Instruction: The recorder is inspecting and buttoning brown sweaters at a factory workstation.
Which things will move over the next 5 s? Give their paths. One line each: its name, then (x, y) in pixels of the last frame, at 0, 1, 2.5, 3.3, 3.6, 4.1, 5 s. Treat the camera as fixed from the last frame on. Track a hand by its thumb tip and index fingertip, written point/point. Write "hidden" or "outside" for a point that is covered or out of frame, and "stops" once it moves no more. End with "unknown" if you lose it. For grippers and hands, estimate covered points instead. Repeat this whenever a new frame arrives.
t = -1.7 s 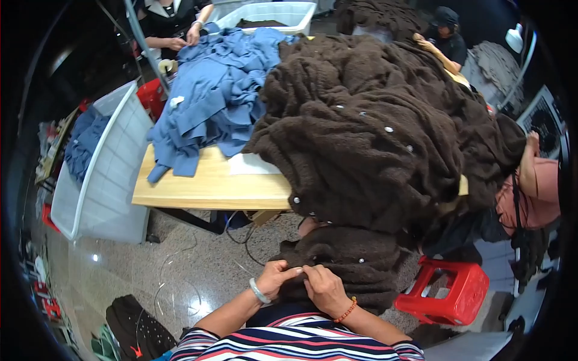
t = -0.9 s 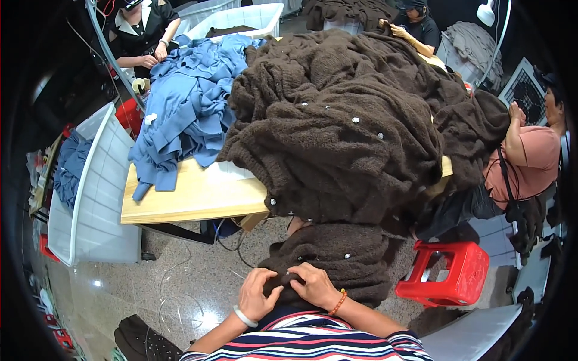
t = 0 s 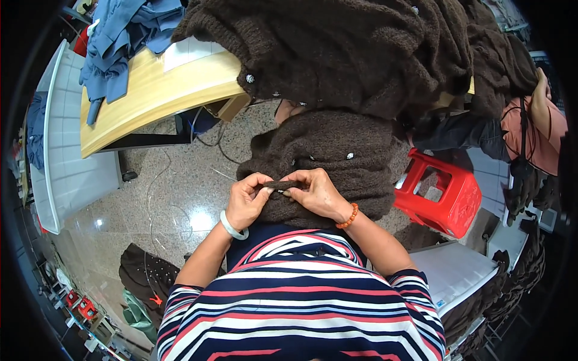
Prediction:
left hand: (270, 188)/(273, 185) (244, 186)/(251, 181) (275, 183)/(283, 166) (283, 177)/(283, 178) (285, 179)/(286, 178) (279, 184)/(282, 179) (276, 180)/(278, 178)
right hand: (287, 191)/(281, 184) (295, 184)/(294, 178) (291, 205)/(288, 198) (293, 190)/(291, 178) (296, 189)/(293, 173) (293, 191)/(292, 178) (293, 190)/(289, 178)

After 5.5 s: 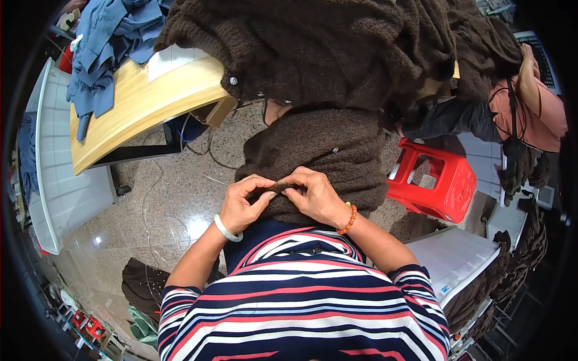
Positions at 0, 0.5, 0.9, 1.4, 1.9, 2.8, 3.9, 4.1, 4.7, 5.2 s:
brown knit sweater: (314, 155) (319, 151) (330, 156) (318, 157) (320, 156) (334, 153) (321, 152) stops
left hand: (270, 191)/(272, 184) (276, 198)/(279, 179) (262, 194)/(263, 189) (272, 212)/(274, 207) (282, 187)/(284, 178) (270, 171)/(269, 172) (276, 185)/(280, 182) (277, 187)/(279, 183) (276, 184)/(278, 183) (273, 185)/(275, 184)
right hand: (286, 191)/(281, 182) (285, 192)/(283, 185) (274, 197)/(276, 191) (283, 214)/(284, 209) (285, 213)/(281, 206) (279, 184)/(282, 177) (293, 191)/(292, 183) (293, 192)/(289, 183) (288, 191)/(288, 180) (292, 188)/(288, 181)

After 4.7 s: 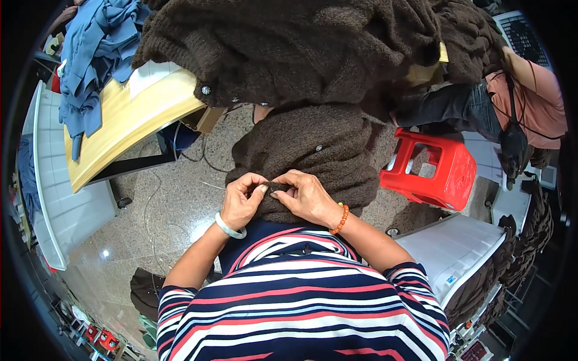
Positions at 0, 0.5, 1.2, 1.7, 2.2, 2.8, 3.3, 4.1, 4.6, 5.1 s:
left hand: (264, 187)/(266, 186) (260, 189)/(262, 188) (267, 188)/(262, 185) (267, 190)/(264, 187) (269, 191)/(263, 187) (271, 188)/(267, 185) (270, 193)/(267, 188) (271, 197)/(265, 193) (267, 196)/(266, 192) (272, 195)/(268, 188)

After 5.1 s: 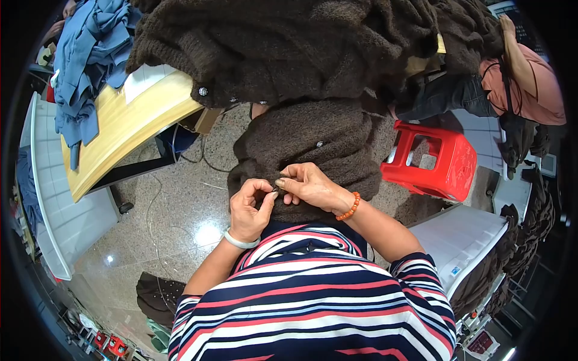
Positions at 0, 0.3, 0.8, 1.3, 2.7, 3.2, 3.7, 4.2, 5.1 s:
left hand: (274, 194)/(270, 187) (269, 191)/(265, 185) (265, 187)/(265, 182) (260, 177)/(262, 173) (271, 182)/(266, 177) (273, 183)/(268, 180) (274, 188)/(270, 185) (274, 190)/(271, 186) (266, 176)/(262, 160)
right hand: (276, 181)/(277, 187) (281, 183)/(281, 177) (280, 188)/(267, 178) (277, 177)/(274, 171) (281, 178)/(276, 169) (283, 178)/(280, 172) (284, 178)/(283, 176) (282, 181)/(282, 179) (285, 182)/(278, 166)

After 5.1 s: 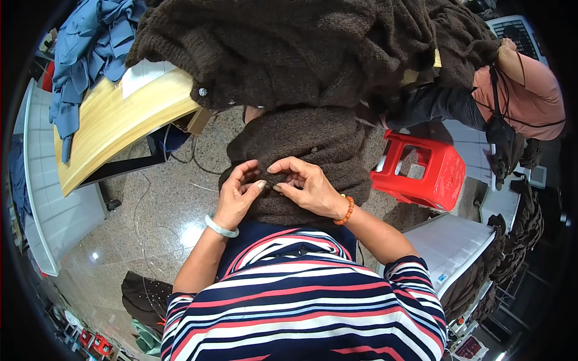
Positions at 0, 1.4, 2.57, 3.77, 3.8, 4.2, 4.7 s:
brown knit sweater: (298, 152) (298, 153) (299, 155) (295, 166) (295, 166) (297, 165) (303, 162)
left hand: (259, 180)/(255, 164) (260, 206)/(258, 197) (259, 203)/(261, 196) (267, 209)/(271, 194) (268, 208)/(271, 195) (264, 199)/(261, 197) (259, 186)/(257, 184)
right hand: (278, 187)/(272, 170) (272, 195)/(269, 195) (268, 193)/(268, 195) (285, 231)/(284, 223) (284, 231)/(283, 223) (280, 228)/(277, 218) (274, 217)/(271, 208)

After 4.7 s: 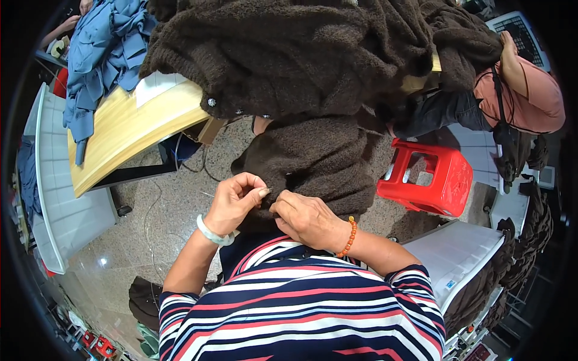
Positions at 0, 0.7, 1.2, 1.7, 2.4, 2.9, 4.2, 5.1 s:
left hand: (265, 190)/(263, 189) (265, 191)/(269, 191) (269, 193)/(273, 189) (267, 205)/(272, 196) (268, 200)/(270, 198) (266, 198)/(269, 195) (292, 209)/(285, 206) (277, 160)/(277, 150)
right hand: (279, 220)/(276, 211) (283, 203)/(278, 189) (282, 203)/(279, 187) (285, 206)/(282, 192) (286, 207)/(282, 199) (288, 200)/(280, 193) (297, 197)/(295, 195) (295, 205)/(292, 198)

